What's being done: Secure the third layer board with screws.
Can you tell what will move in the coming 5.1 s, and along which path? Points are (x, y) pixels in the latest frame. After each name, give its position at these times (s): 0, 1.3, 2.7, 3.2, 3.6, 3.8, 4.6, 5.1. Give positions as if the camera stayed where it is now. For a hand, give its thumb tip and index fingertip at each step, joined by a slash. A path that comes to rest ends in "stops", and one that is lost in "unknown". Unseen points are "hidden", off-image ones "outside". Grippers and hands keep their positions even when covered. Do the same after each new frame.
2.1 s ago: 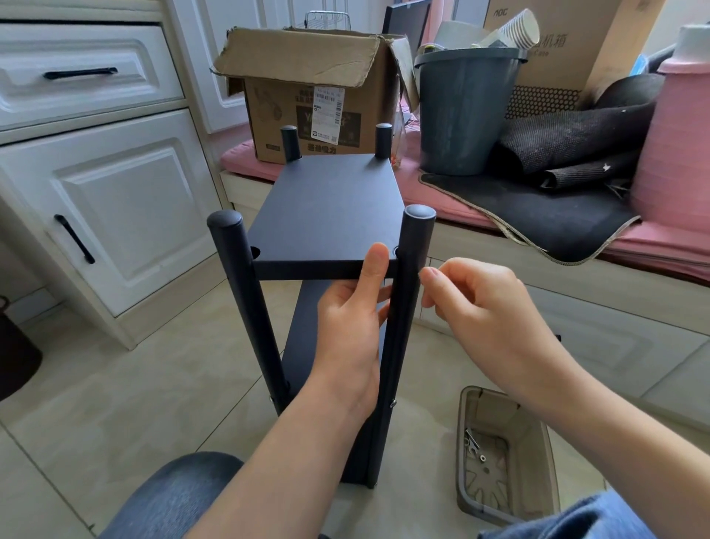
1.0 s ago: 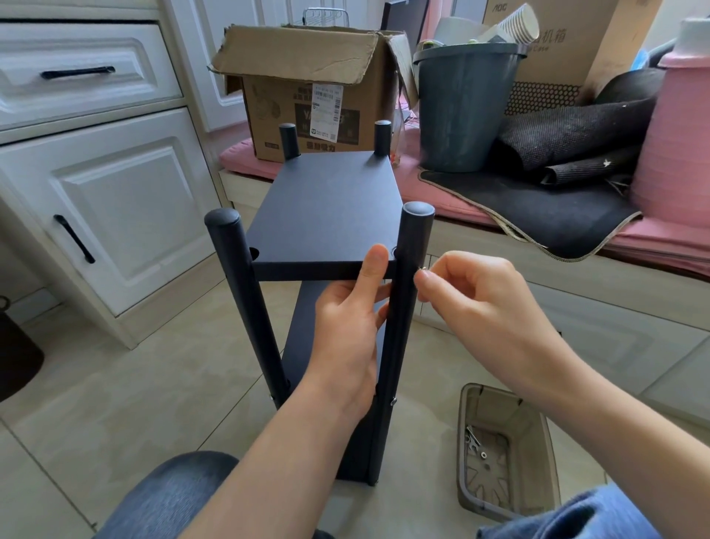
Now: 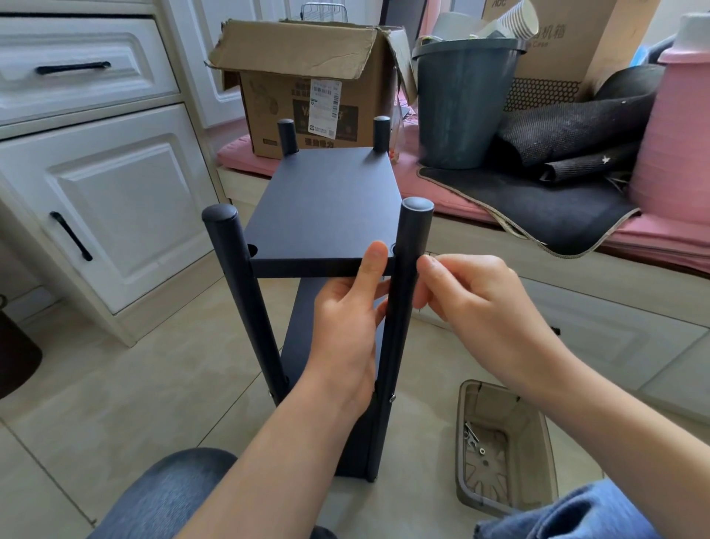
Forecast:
black three-tier shelf rack: (322, 267) (323, 268) (322, 268) (330, 269) (374, 273) (386, 273) (413, 274) (410, 272)
silver screw: (427, 255) (422, 265) (423, 265) (430, 264) (477, 259) stops
left hand: (386, 249)/(405, 258) (384, 248)/(408, 256) (384, 249)/(403, 255) (395, 246)/(417, 257) (442, 243)/(481, 250) (455, 243)/(486, 255) (482, 247)/(483, 247) (478, 250)/(465, 247)
right hand: (420, 258)/(423, 306) (430, 249)/(428, 297) (418, 259)/(409, 301) (424, 262)/(425, 300) (478, 303)/(480, 325) (512, 363)/(516, 378) (484, 450)/(490, 447) (488, 447)/(480, 450)

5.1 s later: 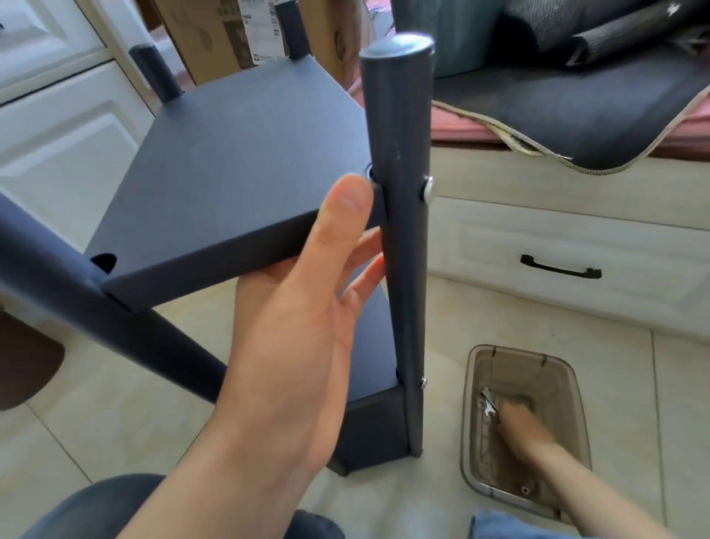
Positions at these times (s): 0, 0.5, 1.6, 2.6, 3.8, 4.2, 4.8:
black three-tier shelf rack: (250, 250) (219, 266) (29, 235) (110, 399) (216, 346) (225, 353) (226, 368)
silver screw: (427, 189) (427, 189) (427, 189) outside (77, 376) (99, 394) (116, 420)
left hand: (366, 189)/(368, 185) (334, 211)/(360, 186) (91, 165)/(173, 187) outside (80, 378)/(106, 373) (106, 396)/(124, 398) (113, 422)/(137, 420)
right hand: (508, 417)/(500, 420) (518, 390)/(524, 390) (264, 291)/(262, 293) (76, 276)/(88, 294) (160, 350)/(163, 361) (170, 370)/(170, 378) (189, 384)/(189, 405)

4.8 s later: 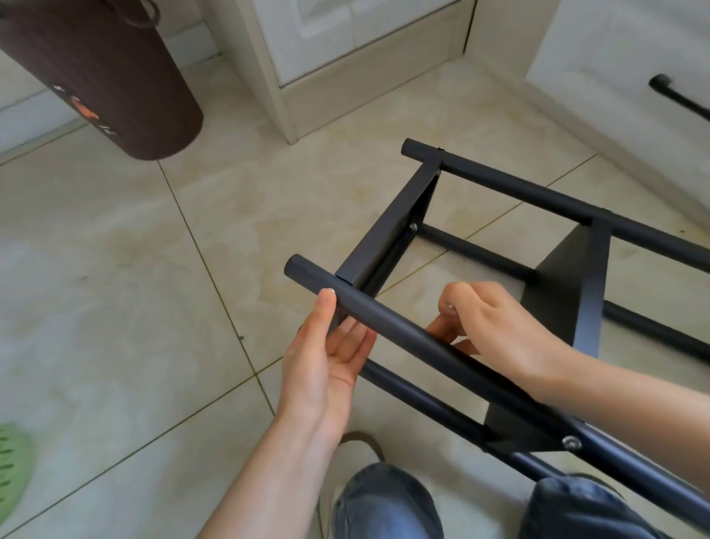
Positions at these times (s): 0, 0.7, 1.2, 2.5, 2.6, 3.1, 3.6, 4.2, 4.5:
black three-tier shelf rack: (555, 317) (524, 347) (518, 363) (523, 288) stops
silver screw: (330, 290) (310, 290) stops
small silver nut: (450, 308) (370, 268) (358, 276) hidden hidden hidden hidden hidden hidden
left hand: (331, 295)/(339, 294) (309, 296)/(322, 293) stops
right hand: (446, 290)/(433, 322) (367, 266)/(368, 273) (357, 282)/(354, 282) (328, 288)/(334, 298) (328, 288)/(331, 298) (325, 290)/(332, 302) (328, 291)/(331, 303) (325, 289)/(324, 302) (330, 291)/(332, 299)

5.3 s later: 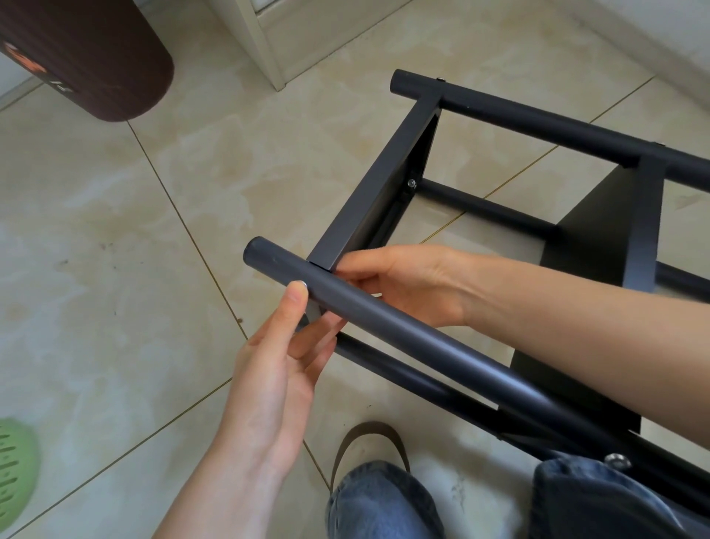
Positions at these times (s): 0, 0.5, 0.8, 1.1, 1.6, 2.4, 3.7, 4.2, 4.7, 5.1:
right hand: (322, 271)/(317, 282) (324, 268)/(322, 282) (330, 271)/(324, 281) (321, 267)/(315, 280) (323, 269)/(320, 283) (322, 275)/(321, 284) (321, 272)/(337, 288) (324, 275)/(347, 290) (322, 272)/(321, 282) (327, 274)/(312, 287)

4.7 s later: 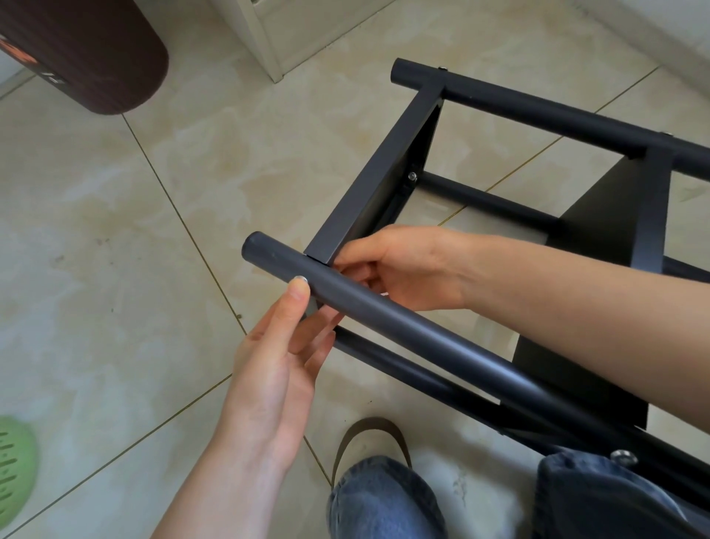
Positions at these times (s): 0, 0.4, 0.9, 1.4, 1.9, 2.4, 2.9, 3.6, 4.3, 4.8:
black three-tier shelf rack: (590, 242) (586, 249) (585, 252) (582, 253) (584, 250) (584, 252) (582, 256) (577, 260) (577, 255) (581, 255)
right hand: (322, 267)/(321, 277) (327, 268)/(312, 282) (321, 263)/(312, 280) (324, 266)/(317, 277) (318, 267)/(317, 288) (320, 266)/(318, 283) (322, 265)/(313, 281) (321, 269)/(315, 288) (323, 270)/(319, 278) (323, 268)/(316, 292)

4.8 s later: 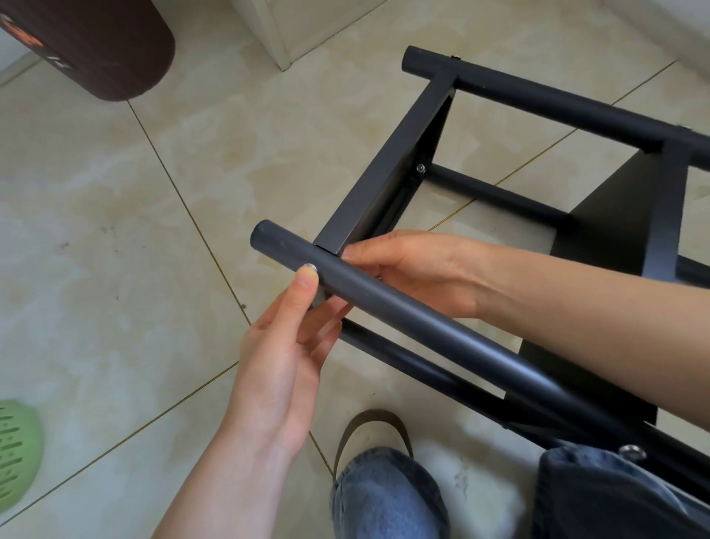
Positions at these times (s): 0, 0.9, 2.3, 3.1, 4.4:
black three-tier shelf rack: (598, 247) (667, 320) hidden hidden hidden
silver screw: (311, 267) (298, 231) hidden hidden hidden
left hand: (316, 275)/(341, 263) (300, 237)/(320, 228) unknown
right hand: (331, 258)/(324, 281) (369, 97)/(367, 153) unknown

